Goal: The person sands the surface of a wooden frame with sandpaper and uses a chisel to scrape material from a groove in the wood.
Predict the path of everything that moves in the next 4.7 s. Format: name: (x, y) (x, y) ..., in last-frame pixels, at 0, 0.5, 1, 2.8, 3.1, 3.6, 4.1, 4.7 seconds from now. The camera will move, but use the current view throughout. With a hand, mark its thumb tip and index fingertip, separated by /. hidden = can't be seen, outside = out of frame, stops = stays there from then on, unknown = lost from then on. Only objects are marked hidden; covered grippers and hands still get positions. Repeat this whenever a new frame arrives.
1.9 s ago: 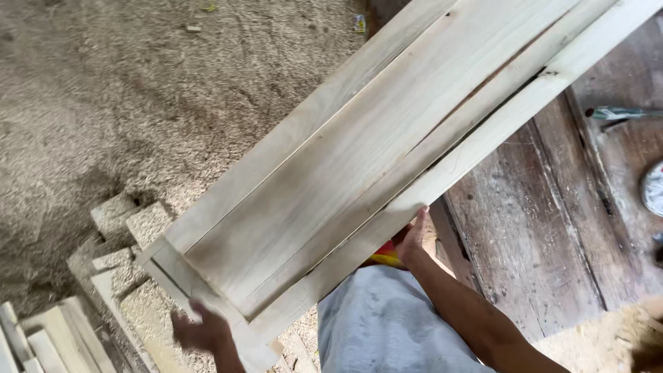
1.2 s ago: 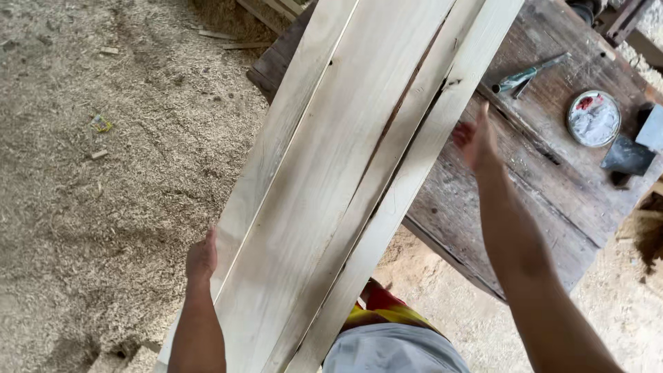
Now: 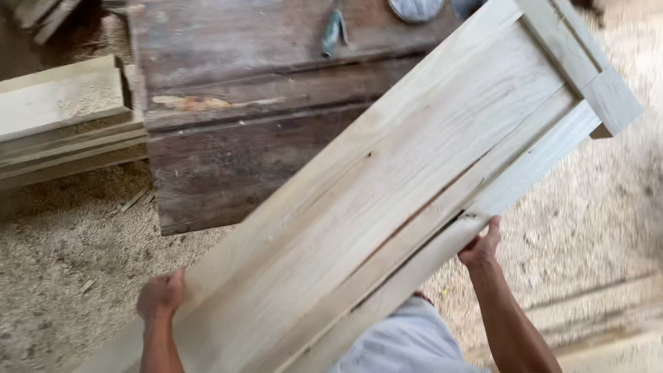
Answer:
pale wooden panel frame: (347, 233) (355, 216) (362, 205) (363, 190) (379, 204) (374, 206) stops
green-handled chisel: (334, 26) (334, 26) hidden (274, 158) (308, 209) (433, 235) (427, 218) (444, 211)
left hand: (180, 269)/(176, 285) (220, 268)/(212, 276) (243, 269)/(242, 273) (297, 210)/(296, 206) (358, 254)/(350, 242) (464, 281)/(445, 273) (460, 270)/(439, 263) (470, 261)/(448, 257)
right hand: (501, 219)/(465, 217) (500, 178)/(470, 172) (506, 177)/(474, 165) (553, 156)/(507, 150) (555, 129)/(508, 123) (518, 179)/(518, 186) (425, 228)/(430, 234) (424, 228)/(434, 237)

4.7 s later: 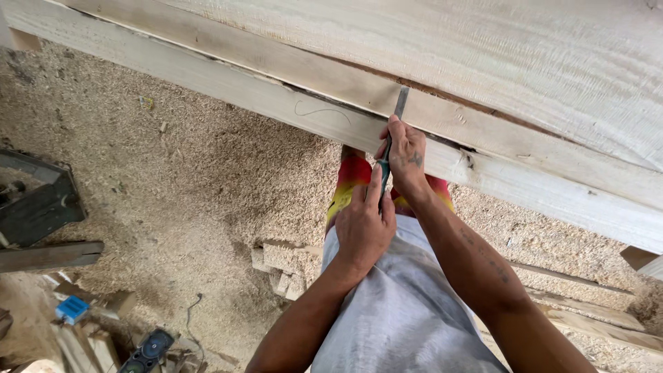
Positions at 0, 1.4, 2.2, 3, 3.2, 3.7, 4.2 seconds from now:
green-handled chisel: (388, 148) (379, 143) (367, 143) (338, 153) (271, 141) outside outside
left hand: (389, 194)/(377, 166) (377, 184)/(368, 155) (357, 187)/(353, 157) (324, 190)/(324, 163) (272, 178)/(265, 148) outside outside
right hand: (395, 119)/(383, 140) (390, 99)/(376, 118) (385, 101)/(369, 114) (367, 106)/(362, 110) (389, 96)/(448, 95) outside outside

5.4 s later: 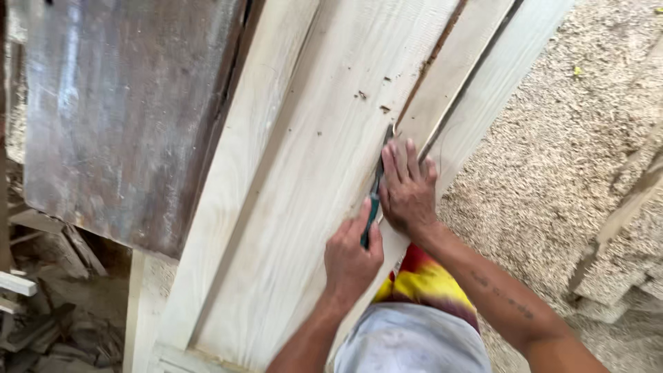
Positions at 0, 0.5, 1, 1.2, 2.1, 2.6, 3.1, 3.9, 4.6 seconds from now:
green-handled chisel: (377, 186) (382, 168) (392, 161) (395, 162) (352, 198) (363, 180) (372, 158) (387, 133) (402, 96)
left hand: (374, 224)/(368, 196) (378, 207)/(374, 177) (389, 194)/(385, 162) (394, 193)/(388, 160) (337, 231)/(338, 213) (345, 205)/(346, 191) (354, 191)/(355, 177) (364, 172)/(365, 158) (381, 128)/(382, 113)
right hand: (382, 181)/(391, 146) (384, 167)/(400, 129) (392, 145)/(412, 108) (397, 148)/(415, 116) (336, 200)/(357, 199) (349, 175)/(369, 174) (359, 158)/(379, 156) (367, 145)/(390, 143) (384, 89)/(406, 94)

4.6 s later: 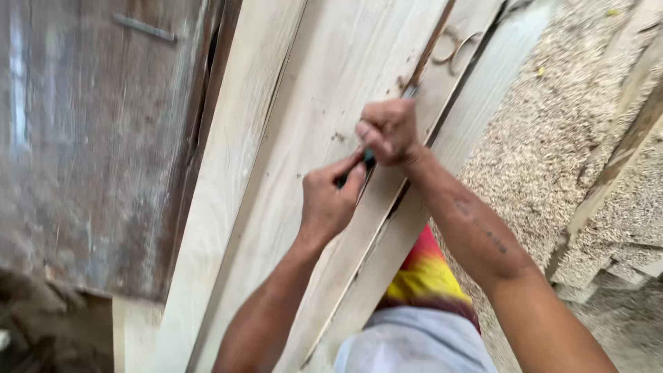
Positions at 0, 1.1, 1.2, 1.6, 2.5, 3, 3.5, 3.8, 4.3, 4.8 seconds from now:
green-handled chisel: (379, 140) (400, 102) (399, 134) (422, 70) (440, 42) (458, 22) (374, 66) (336, 129) (304, 205) (284, 285)
left hand: (361, 174)/(361, 157) (376, 139)/(376, 124) (384, 144)/(383, 125) (397, 111)/(395, 96) (425, 54)/(422, 39) (443, 30)/(440, 25) (363, 107)/(356, 89) (339, 167)/(327, 152) (311, 243)/(299, 225) (302, 314)/(288, 299)
right hand: (360, 133)/(383, 136) (380, 100)/(403, 100) (385, 85)/(408, 87) (401, 51)/(425, 58) (424, 9)/(449, 22) (433, 26)/(445, 43) outside outside outside outside

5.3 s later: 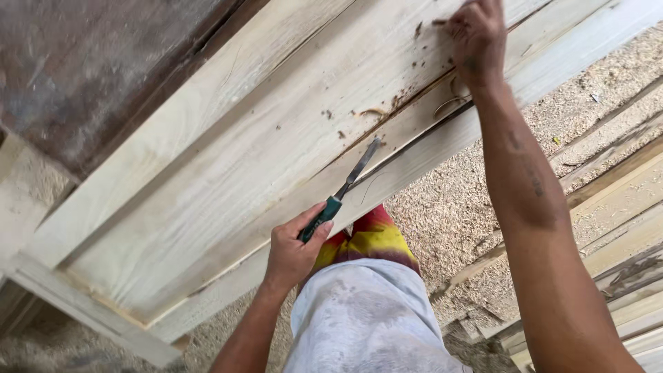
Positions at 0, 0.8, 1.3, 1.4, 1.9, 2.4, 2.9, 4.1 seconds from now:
green-handled chisel: (341, 193) (336, 158) (344, 146) (345, 143) (354, 141) (367, 125) (351, 175) (363, 170)
left hand: (327, 225)/(320, 204) (314, 179)/(316, 164) (318, 163)/(323, 149) (316, 163)/(321, 150) (323, 161)/(328, 149) (334, 154)/(338, 139) (338, 206)/(339, 179) (356, 201)/(358, 183)
right hand: (454, 23)/(457, 23) (327, 143)/(341, 156) (338, 126)/(353, 144) (339, 125)/(353, 143) (350, 123)/(362, 140) (341, 144)/(351, 154) (345, 170)/(352, 174) (350, 163)/(362, 168)

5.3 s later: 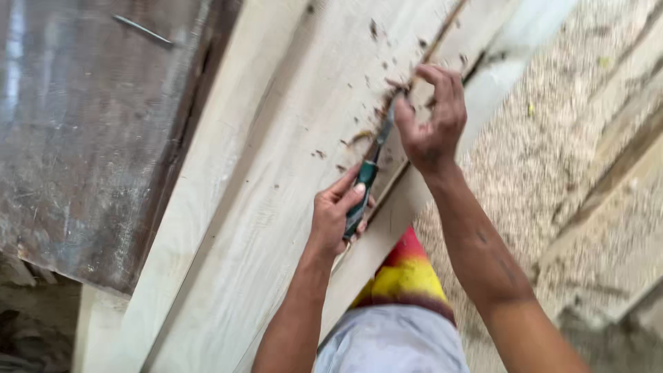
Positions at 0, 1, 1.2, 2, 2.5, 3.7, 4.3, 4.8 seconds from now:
green-handled chisel: (373, 157) (420, 289) (419, 290) (372, 300) (406, 259) (450, 137) (421, 139) (425, 120)
left hand: (362, 195)/(361, 171) (397, 324)/(407, 295) (397, 314)/(407, 287) (346, 332)/(351, 298) (374, 303)/(373, 268) (449, 167)/(429, 155) (429, 173)/(408, 164) (448, 153)/(424, 154)
right hand: (399, 110)/(418, 91) (438, 135)/(446, 153) (582, 160)/(586, 147) (589, 105)/(620, 88) (445, 223)/(434, 212) (486, 101)/(505, 38) (490, 54)/(485, 37) (486, 66)/(484, 45)

